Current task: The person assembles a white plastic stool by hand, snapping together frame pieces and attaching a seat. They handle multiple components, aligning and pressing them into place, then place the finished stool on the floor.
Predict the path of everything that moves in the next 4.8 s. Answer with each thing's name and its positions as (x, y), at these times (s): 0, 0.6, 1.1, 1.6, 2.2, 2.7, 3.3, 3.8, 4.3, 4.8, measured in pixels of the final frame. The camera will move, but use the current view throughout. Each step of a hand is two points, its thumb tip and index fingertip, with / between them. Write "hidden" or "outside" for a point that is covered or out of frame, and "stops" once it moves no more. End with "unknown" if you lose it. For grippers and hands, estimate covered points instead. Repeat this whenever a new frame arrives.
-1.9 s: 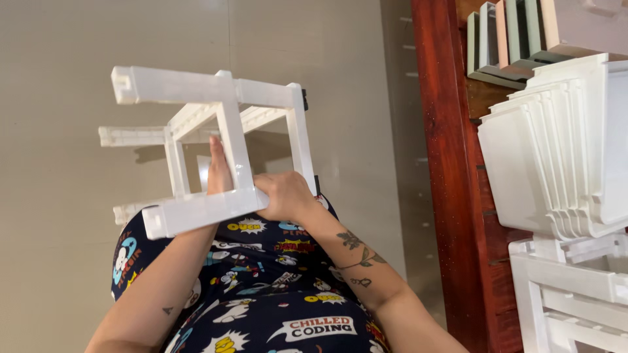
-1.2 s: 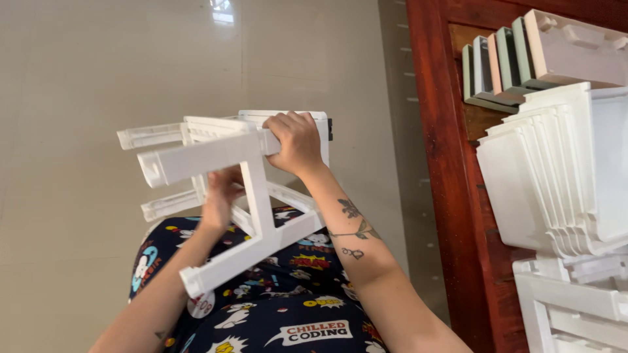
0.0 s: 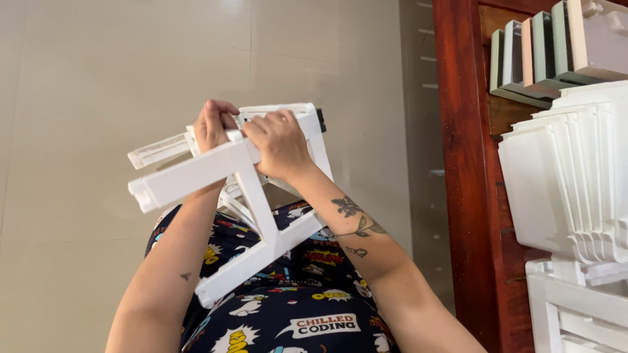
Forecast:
white plastic frame assembly with black feet: (243, 188) (252, 157) (253, 145) (268, 143) (254, 144) (228, 317) hidden hidden hidden hidden
left hand: (207, 101)/(233, 113) (236, 125)/(225, 113) (218, 172)/(212, 175) (247, 166)/(246, 160) (234, 190)/(217, 177) outside unknown
right hand: (239, 153)/(247, 133) (293, 172)/(325, 120) (321, 157)/(323, 133) (341, 127)/(346, 117) (239, 156)/(244, 138) (360, 317)/(318, 269) unknown

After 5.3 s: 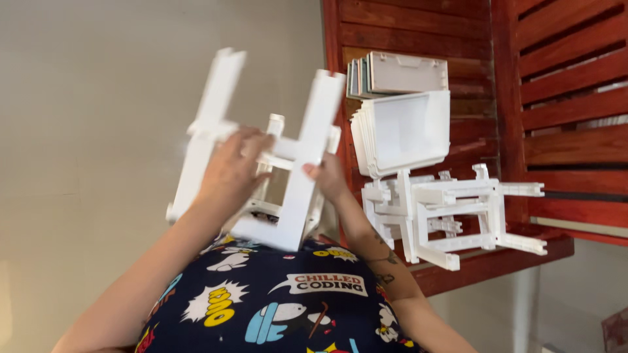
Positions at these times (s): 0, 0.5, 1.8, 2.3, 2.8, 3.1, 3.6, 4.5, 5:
white plastic frame assembly with black feet: (257, 162) (264, 137) (254, 178) (259, 145) (324, 133) (307, 140) (327, 118) (273, 138) (241, 158)
white four-legged plastic frame piece: (466, 216) (466, 216) (466, 216) (466, 216) (466, 216) (466, 216) (412, 184) (337, 48) (274, 86)
left hand: (267, 175)/(264, 137) (239, 177)/(224, 145) (266, 206)/(253, 179) (231, 181)/(186, 151) (319, 165)/(313, 142) (329, 163)/(322, 150) (341, 146)/(331, 134) (329, 169)/(316, 143) (309, 190)/(299, 151)
right hand: (307, 168)/(300, 160) (323, 133)/(334, 118) (267, 155)/(276, 115) (300, 146)/(308, 133) (313, 158)/(322, 141) (376, 156)/(381, 150) (389, 175)/(401, 166) (410, 98)/(396, 79) (287, 153)/(278, 118)

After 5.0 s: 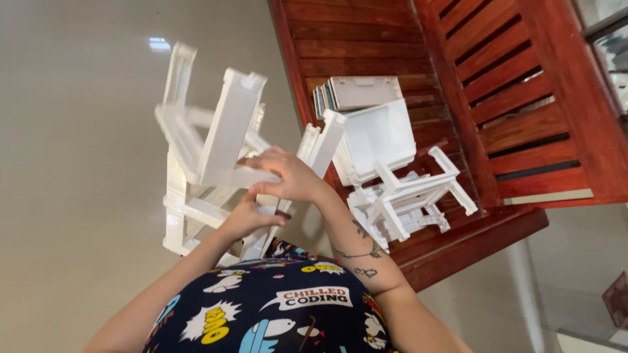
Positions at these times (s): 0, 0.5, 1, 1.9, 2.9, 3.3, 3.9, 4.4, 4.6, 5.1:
white plastic frame assembly with black feet: (216, 206) (221, 203) (205, 207) (205, 220) (211, 220) (217, 219) (217, 219) (217, 228) stops
white four-legged plastic frame piece: (240, 137) (229, 148) (198, 98) (200, 121) (200, 135) (204, 138) (212, 133) (216, 142) (220, 143) (211, 141)
left hand: (283, 222)/(269, 189) (273, 218)/(261, 188) (286, 198)/(276, 198) (291, 173)/(281, 180) (281, 174)/(274, 181) (284, 172)/(278, 178) (289, 188)/(284, 182) (290, 205)/(284, 202) (292, 205)/(287, 203) (284, 215)/(279, 190)
right hand: (252, 192)/(239, 163) (300, 164)/(310, 141) (264, 120)/(256, 126) (268, 104)/(260, 105) (255, 109)/(249, 114) (254, 106)/(252, 111) (256, 129)/(256, 126) (261, 151)/(259, 148) (263, 154)/(261, 149) (251, 179)/(277, 142)

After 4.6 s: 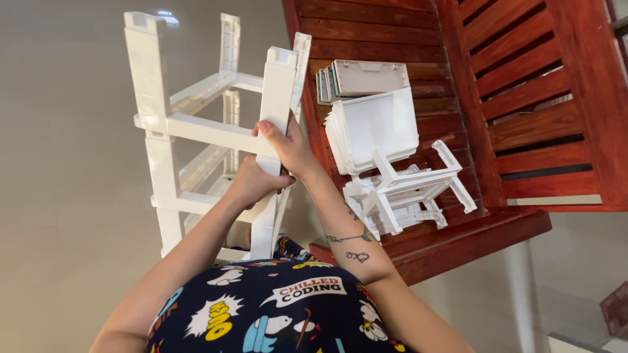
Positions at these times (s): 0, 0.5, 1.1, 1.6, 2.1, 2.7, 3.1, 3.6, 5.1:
white plastic frame assembly with black feet: (216, 198) (216, 201) (218, 189) (242, 198) (248, 204) (251, 214) (242, 218) (249, 218) (230, 201)
white four-legged plastic frame piece: (218, 103) (211, 102) (224, 84) (248, 96) (266, 101) (262, 117) (246, 134) (245, 136) (231, 117)
left hand: (291, 181)/(286, 179) (282, 190)/(279, 165) (173, 165)/(140, 155) (226, 152)/(220, 142) (237, 153)/(204, 99) (196, 151)/(213, 135) (193, 167)/(206, 145) (198, 163)/(207, 155) (258, 138)/(255, 124)
right hand: (265, 125)/(263, 120) (251, 150)/(280, 115) (266, 135)/(283, 99) (302, 137)/(316, 107) (313, 151)/(320, 130) (229, 140)/(246, 139) (213, 149)/(235, 160) (212, 156)/(228, 162) (259, 161)/(292, 121)

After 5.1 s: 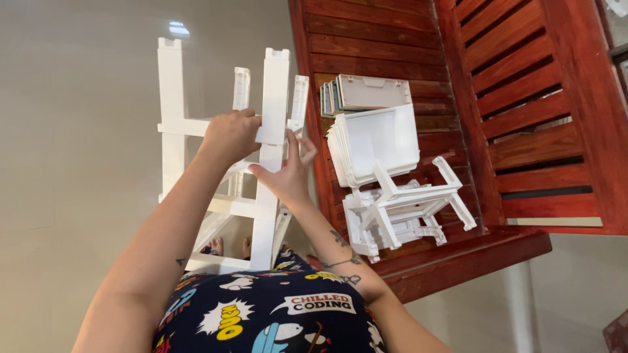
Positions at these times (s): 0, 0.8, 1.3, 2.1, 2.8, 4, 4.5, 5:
white plastic frame assembly with black feet: (226, 206) (235, 202) (250, 198) (255, 167) (232, 188) (223, 206) (238, 197) (237, 178)
white four-legged plastic frame piece: (231, 123) (223, 114) (239, 117) (215, 110) (221, 101) (221, 129) (229, 119) (226, 91)
left hand: (257, 144)/(255, 130) (229, 137)/(229, 121) (204, 147)/(211, 134) (224, 162)/(201, 135) (241, 139)/(213, 107) (234, 158)/(213, 142) (207, 141)/(178, 121) (282, 126)/(258, 81)
right hand: (257, 166)/(291, 129) (293, 145)/(308, 130) (318, 152)/(322, 153) (278, 178)/(292, 165) (245, 195)/(245, 169) (237, 155)/(238, 130) (273, 162)/(281, 148) (274, 135)/(290, 114)

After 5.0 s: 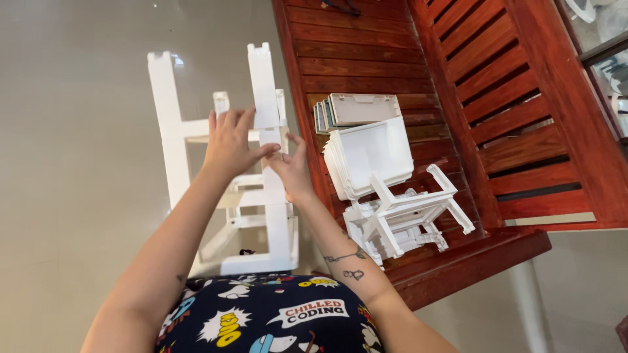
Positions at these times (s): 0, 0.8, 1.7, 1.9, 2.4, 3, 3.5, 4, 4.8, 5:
white plastic frame assembly with black feet: (235, 201) (221, 226) (186, 192) (180, 199) (213, 184) (224, 175) (222, 186) stops
white four-legged plastic frame piece: (221, 120) (209, 154) (240, 146) (246, 170) (211, 176) (225, 168) (218, 176) stops
white four-legged plastic frame piece: (419, 216) (419, 216) (419, 216) (419, 216) (419, 216) (419, 216) (419, 216) (387, 218) (399, 229) (412, 219)
left hand: (276, 148)/(251, 107) (258, 180)/(230, 151) (254, 198)/(242, 172) (229, 221)/(227, 191) (177, 215)/(162, 203) (198, 206)/(187, 194) (288, 222)/(285, 200) (346, 231)/(339, 223) (372, 226)/(356, 222) (370, 213)/(356, 219)
right hand: (269, 157)/(283, 136) (241, 186)/(259, 154) (281, 196)/(295, 184) (303, 202)/(329, 200) (274, 197)/(276, 195) (272, 190)/(275, 189) (295, 210)/(294, 188) (358, 227)/(370, 218) (364, 244)/(365, 232) (373, 237)/(376, 222)

